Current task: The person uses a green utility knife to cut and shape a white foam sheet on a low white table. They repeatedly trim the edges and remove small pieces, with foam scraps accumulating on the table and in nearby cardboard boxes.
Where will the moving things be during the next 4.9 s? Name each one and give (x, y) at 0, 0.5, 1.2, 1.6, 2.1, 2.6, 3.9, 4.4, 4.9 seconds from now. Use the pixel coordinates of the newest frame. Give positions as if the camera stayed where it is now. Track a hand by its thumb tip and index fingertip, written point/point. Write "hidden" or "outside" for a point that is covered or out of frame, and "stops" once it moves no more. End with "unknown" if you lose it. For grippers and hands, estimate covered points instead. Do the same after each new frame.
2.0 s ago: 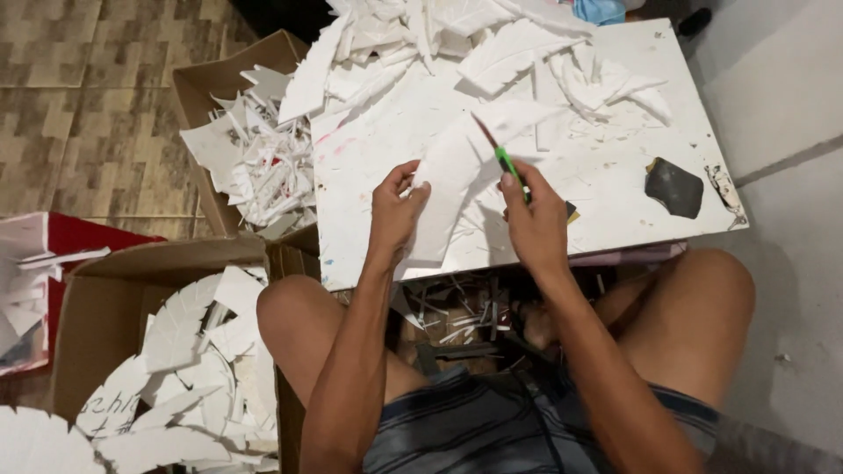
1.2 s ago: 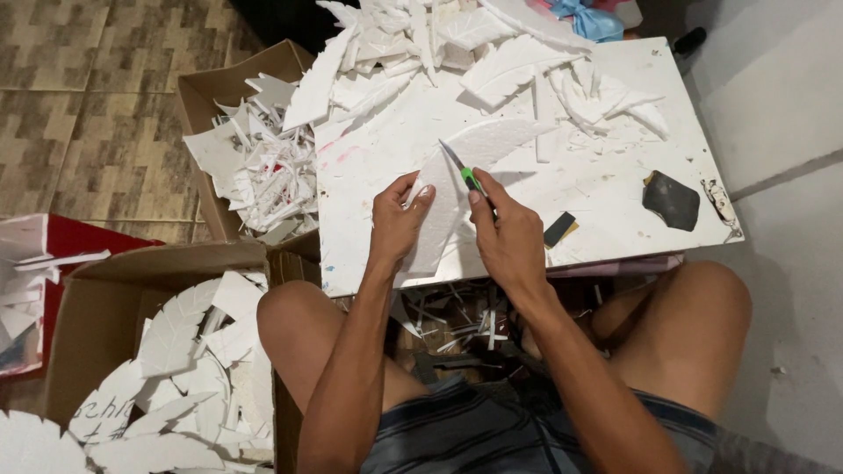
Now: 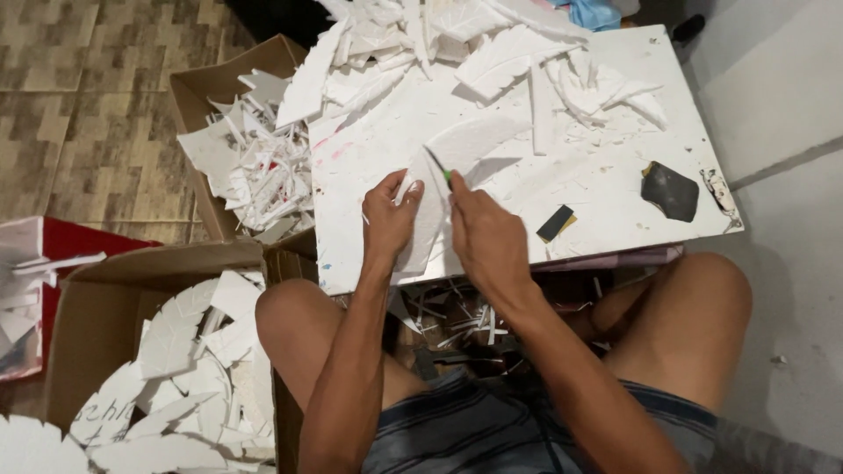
green utility knife: (447, 174) (433, 170) (465, 184) (472, 177) (454, 168) (446, 164) (444, 186) (494, 166) (468, 197)
curved feather-shaped white foam piece: (436, 179) (433, 178) (449, 186) (455, 183) (443, 180) (442, 178) (441, 179) (466, 180) (452, 201)
left hand: (417, 183)/(415, 172) (427, 186)/(425, 170) (426, 179)/(425, 165) (429, 192)/(421, 180) (431, 189)/(420, 174) (432, 190)/(420, 173) (422, 188)/(414, 170) (454, 200)/(448, 185) (449, 197)/(441, 173)
right hand: (455, 204)/(450, 178) (446, 207)/(439, 174) (473, 202)/(470, 186) (477, 196)/(475, 180) (465, 190)/(458, 167) (456, 185)/(450, 165) (455, 215)/(447, 190) (481, 184)/(494, 168) (468, 205)/(462, 191)

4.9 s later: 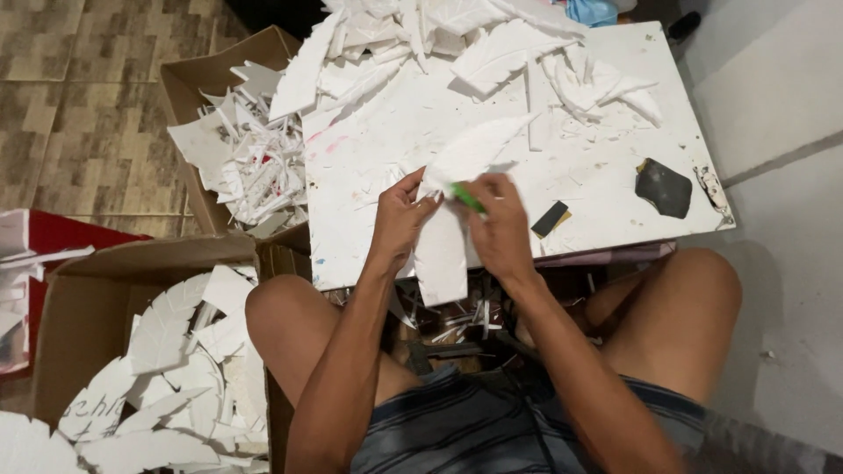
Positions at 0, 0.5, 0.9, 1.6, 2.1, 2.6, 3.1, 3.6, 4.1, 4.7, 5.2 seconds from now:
green utility knife: (461, 194) (457, 178) (451, 178) (431, 185) (436, 165) (425, 181) (431, 161) (477, 157) (438, 177) (433, 188) (447, 164)
curved feather-shaped white foam piece: (445, 198) (428, 193) (429, 194) (423, 196) (423, 188) (418, 190) (423, 190) (441, 197) (431, 196) (429, 194) (431, 187)
left hand: (441, 193)/(434, 169) (412, 182)/(411, 169) (414, 186)/(409, 170) (412, 184)/(409, 169) (411, 178)/(408, 164) (412, 183)/(409, 165) (415, 186)/(410, 168) (423, 188)/(414, 167) (420, 186)/(411, 163) stops
right hand: (461, 202)/(455, 188) (468, 202)/(469, 174) (459, 198)/(460, 175) (441, 203)/(436, 183) (447, 202)/(440, 166) (438, 216)/(430, 183) (437, 202)/(431, 162) (465, 182)/(473, 172) (449, 196)/(443, 179) (445, 207)/(440, 189) (460, 189)/(454, 163)

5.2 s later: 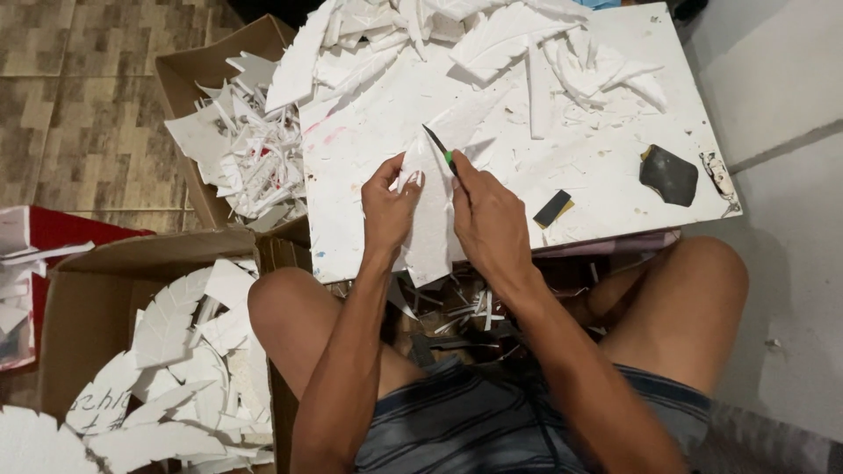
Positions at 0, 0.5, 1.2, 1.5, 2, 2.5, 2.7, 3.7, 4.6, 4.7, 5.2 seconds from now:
green utility knife: (448, 157) (440, 181) (430, 174) (440, 184) (421, 165) (458, 168) (507, 150) (500, 165) (450, 167) (446, 160) (438, 177)
curved feather-shaped white foam piece: (432, 180) (427, 179) (428, 182) (424, 176) (420, 177) (421, 174) (430, 177) (437, 218) (428, 209) stops
left hand: (416, 175)/(410, 153) (413, 171)/(405, 148) (412, 176)/(407, 152) (404, 172)/(397, 149) (409, 175)/(400, 152) (399, 172)/(388, 151) (407, 172)/(402, 147) (442, 192)/(437, 166) (432, 174)/(431, 159) (432, 173)/(430, 157) (415, 168)/(413, 155)
right hand: (461, 183)/(455, 156) (449, 208)/(445, 185) (439, 194)/(436, 176) (448, 209)/(447, 187) (429, 196)/(426, 165) (459, 207)/(458, 170) (509, 177)/(508, 161) (465, 184)/(488, 186) (456, 184)/(455, 169) (453, 172)/(452, 158) (446, 197)/(444, 179)

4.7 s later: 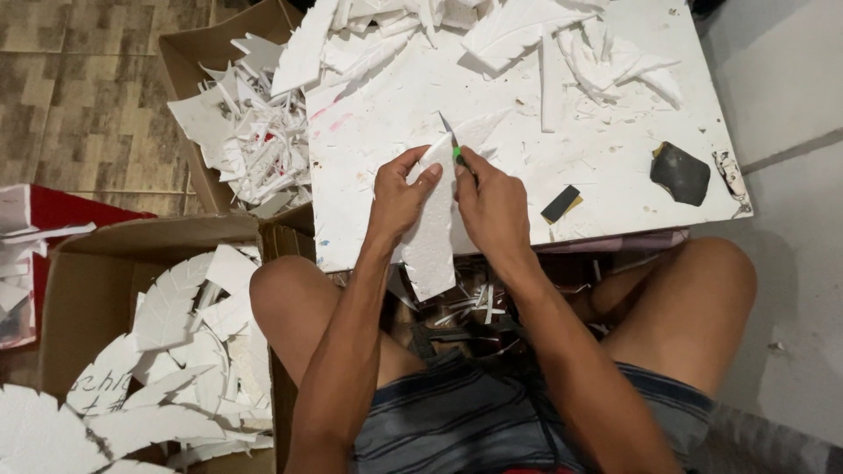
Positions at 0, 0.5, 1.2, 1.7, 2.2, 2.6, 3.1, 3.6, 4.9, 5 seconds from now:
green utility knife: (456, 151) (448, 169) (443, 154) (438, 150) (506, 145) (514, 153) (480, 162) (455, 153) (448, 162) (444, 162)
curved feather-shaped white foam piece: (433, 199) (433, 196) (429, 195) (426, 197) (448, 203) (454, 202) (443, 209) (440, 207) (436, 200) (432, 200)
left hand: (440, 165)/(439, 148) (423, 159)/(421, 145) (423, 159)/(417, 140) (423, 158)/(417, 140) (433, 162)/(432, 136) (468, 194)/(437, 134) (431, 158)/(429, 143) (433, 159)/(428, 142) (426, 154)/(420, 141) (426, 154)/(420, 141)
right hand: (463, 165)/(462, 149) (456, 190)/(453, 172) (450, 192)/(450, 159) (444, 190)/(445, 154) (489, 163)/(503, 153) (473, 170)/(489, 167) (482, 180)/(484, 168) (465, 170)/(462, 149) (456, 192)/(452, 160) (449, 193)/(448, 162)

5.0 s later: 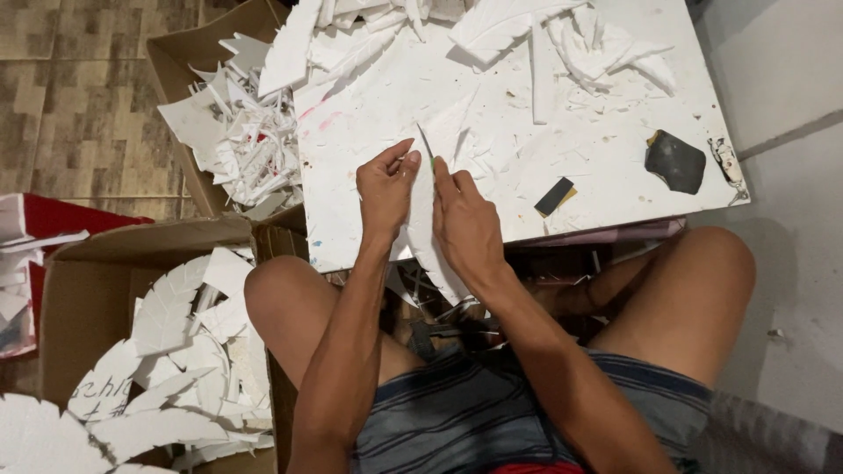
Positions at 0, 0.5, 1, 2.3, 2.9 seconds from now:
green utility knife: (433, 161) (469, 167) (478, 151) (432, 164) (431, 154)
curved feather-shaped white foam piece: (424, 199) (423, 196) (439, 215) (423, 207) (423, 205)
right hand: (440, 192)/(437, 160) (473, 198)/(476, 162) (480, 172)/(483, 151) (437, 179)/(435, 162) (441, 184)/(438, 156)

